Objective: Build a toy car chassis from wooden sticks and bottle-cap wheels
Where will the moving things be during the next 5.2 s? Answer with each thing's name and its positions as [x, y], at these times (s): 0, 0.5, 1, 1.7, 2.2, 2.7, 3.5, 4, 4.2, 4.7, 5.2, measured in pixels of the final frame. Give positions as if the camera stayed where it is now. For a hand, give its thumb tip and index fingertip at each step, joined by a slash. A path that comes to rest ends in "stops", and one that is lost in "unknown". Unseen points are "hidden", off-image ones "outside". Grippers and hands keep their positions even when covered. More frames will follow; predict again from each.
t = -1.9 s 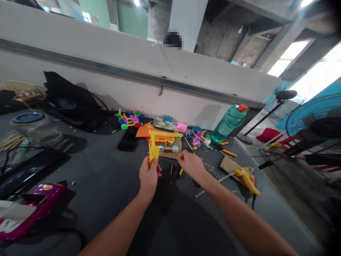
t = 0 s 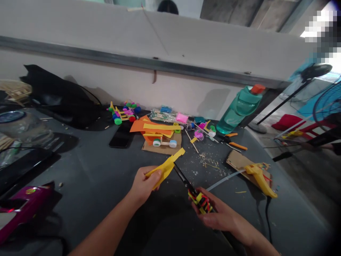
yellow felt piece: [163, 171] [165, 173] [163, 164] [165, 169] [165, 169] [164, 170] [164, 170] [165, 170] [166, 172] [176, 189] [179, 194]
black and yellow snips: [198, 198] [199, 198] [199, 194] [191, 203] [191, 205] [191, 203] [193, 203] [195, 200] [201, 193] [200, 188] [202, 197]
left hand: [164, 171]/[160, 185] [164, 172]/[158, 185] [162, 164]/[158, 170] [162, 167]/[160, 178] [161, 165]/[159, 178] [160, 164]/[159, 177] [161, 165]/[159, 177] [163, 167]/[160, 177] [166, 167]/[161, 178] [180, 182]/[174, 190] [184, 189]/[175, 193]
right hand: [205, 221]/[191, 191] [202, 221]/[190, 197] [200, 214]/[190, 197] [189, 228]/[183, 208] [189, 228]/[181, 196] [187, 225]/[184, 205] [191, 227]/[185, 201] [195, 225]/[187, 202] [205, 217]/[192, 194] [215, 216]/[194, 190] [214, 230]/[196, 184]

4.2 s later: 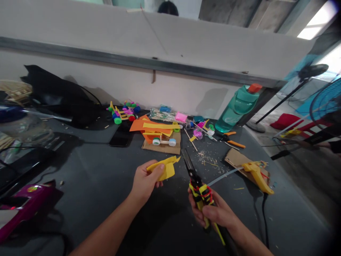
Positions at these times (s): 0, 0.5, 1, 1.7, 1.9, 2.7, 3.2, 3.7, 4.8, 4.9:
yellow felt piece: [166, 169] [175, 185] [178, 190] [178, 189] [177, 179] [157, 162] [163, 168] [168, 171] stops
black and yellow snips: [200, 190] [203, 185] [204, 195] [201, 200] [204, 192] [191, 204] [192, 202] [191, 201] stops
long notched yellow felt strip: hidden hidden hidden hidden [190, 194] [200, 194] stops
left hand: [165, 165]/[160, 175] [179, 178]/[173, 186] [183, 185]/[174, 190] [183, 189]/[177, 188] [181, 181]/[177, 180] [154, 156]/[152, 162] [162, 161]/[158, 167] [166, 163]/[162, 170] [173, 170]/[173, 175] [174, 171]/[174, 176]
right hand: [203, 211]/[190, 190] [212, 209]/[192, 185] [211, 222]/[195, 180] [206, 225]/[190, 183] [207, 214]/[194, 180] [192, 225]/[183, 204] [192, 224]/[183, 203] [191, 222]/[182, 202] [185, 218]/[182, 201] [185, 218]/[182, 200]

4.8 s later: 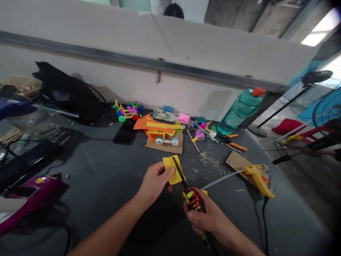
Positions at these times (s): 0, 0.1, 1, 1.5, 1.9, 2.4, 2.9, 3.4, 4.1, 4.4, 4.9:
yellow felt piece: [172, 170] [172, 170] [168, 163] [170, 168] [170, 169] [171, 169] [150, 149] [153, 149] [152, 150] [162, 154] [183, 176]
black and yellow snips: [191, 199] [191, 199] [197, 196] [195, 198] [195, 199] [200, 191] [233, 164] [199, 151] [202, 152] stops
short wooden stick: [170, 162] [170, 162] [170, 162] [170, 162] [170, 162] [170, 162] [170, 162] [170, 162] [175, 161] [202, 149] [183, 177]
left hand: [176, 168]/[176, 173] [177, 169]/[176, 174] [170, 163]/[164, 172] [172, 167]/[167, 176] [173, 168]/[168, 177] [173, 168]/[167, 178] [154, 152]/[152, 151] [152, 152]/[152, 153] [153, 151]/[152, 154] [162, 157]/[161, 156] [182, 173]/[180, 175]
right hand: [187, 214]/[184, 198] [187, 214]/[184, 198] [195, 213]/[190, 195] [193, 215]/[187, 199] [191, 215]/[187, 200] [200, 201]/[192, 190] [232, 168]/[219, 164] [198, 157]/[206, 149] [179, 161]/[179, 161] [204, 153]/[201, 150] [191, 176]/[188, 177]

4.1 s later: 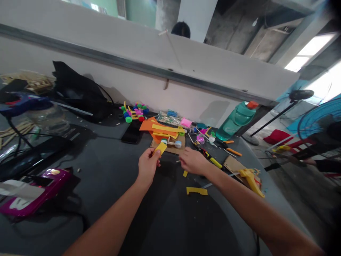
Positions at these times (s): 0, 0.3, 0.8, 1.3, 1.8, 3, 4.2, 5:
yellow felt piece: [160, 149] [169, 153] [188, 174] [187, 172] [187, 172] [189, 177] stops
short wooden stick: [178, 161] [204, 151] [187, 175] [186, 174] [186, 176] [187, 174] stops
left hand: [161, 150]/[160, 153] [169, 156]/[168, 155] [187, 171]/[185, 174] [187, 170]/[187, 177] [189, 173]/[188, 178] [188, 175]/[185, 176] [189, 174]/[188, 172] [187, 172]/[186, 175]
right hand: [183, 161]/[182, 161] [206, 155]/[203, 152] [195, 174]/[193, 175] [195, 175]/[193, 176] [192, 176]/[192, 173] [192, 173]/[193, 174] [195, 171]/[195, 174] [192, 174]/[191, 173]

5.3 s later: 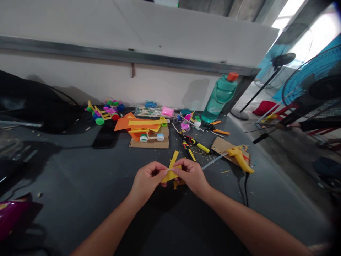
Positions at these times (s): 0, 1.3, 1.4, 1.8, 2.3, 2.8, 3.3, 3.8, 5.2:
yellow felt piece: [170, 175] [170, 178] [169, 178] [168, 176] [170, 176] [169, 178] [161, 167] [167, 168] [148, 154]
short wooden stick: [170, 169] [170, 171] [170, 171] [171, 169] [170, 170] [170, 172] [168, 168] [174, 162] hidden
left hand: [168, 171]/[166, 172] [170, 172]/[168, 177] [170, 173]/[168, 177] [167, 169]/[167, 174] [168, 171]/[166, 175] [169, 174]/[167, 176] [162, 166]/[159, 167] [167, 171]/[165, 175] [150, 158]/[147, 163]
right hand: [172, 169]/[174, 170] [172, 170]/[173, 171] [172, 169]/[173, 171] [173, 169]/[174, 170] [174, 168]/[177, 170] [173, 172]/[172, 176] [172, 171]/[170, 173] [175, 164]/[175, 164] [188, 153]/[196, 142]

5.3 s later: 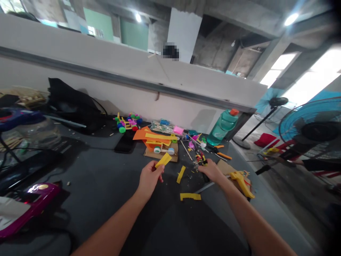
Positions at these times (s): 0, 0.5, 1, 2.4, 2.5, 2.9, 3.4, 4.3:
yellow felt piece: [164, 161] [164, 163] [165, 164] [169, 169] stops
black and yellow snips: [201, 159] [189, 190] [189, 190] [188, 191] [188, 191] [188, 192] [187, 193] hidden
left hand: [165, 165]/[162, 169] [166, 167]/[161, 170] [167, 168]/[162, 171] [169, 173]/[164, 183] stops
right hand: [199, 167]/[202, 162] [195, 201]/[185, 196] [192, 202]/[184, 197] [190, 202]/[182, 198] [191, 202]/[182, 198] [190, 202]/[182, 198] [189, 204]/[182, 198] unknown

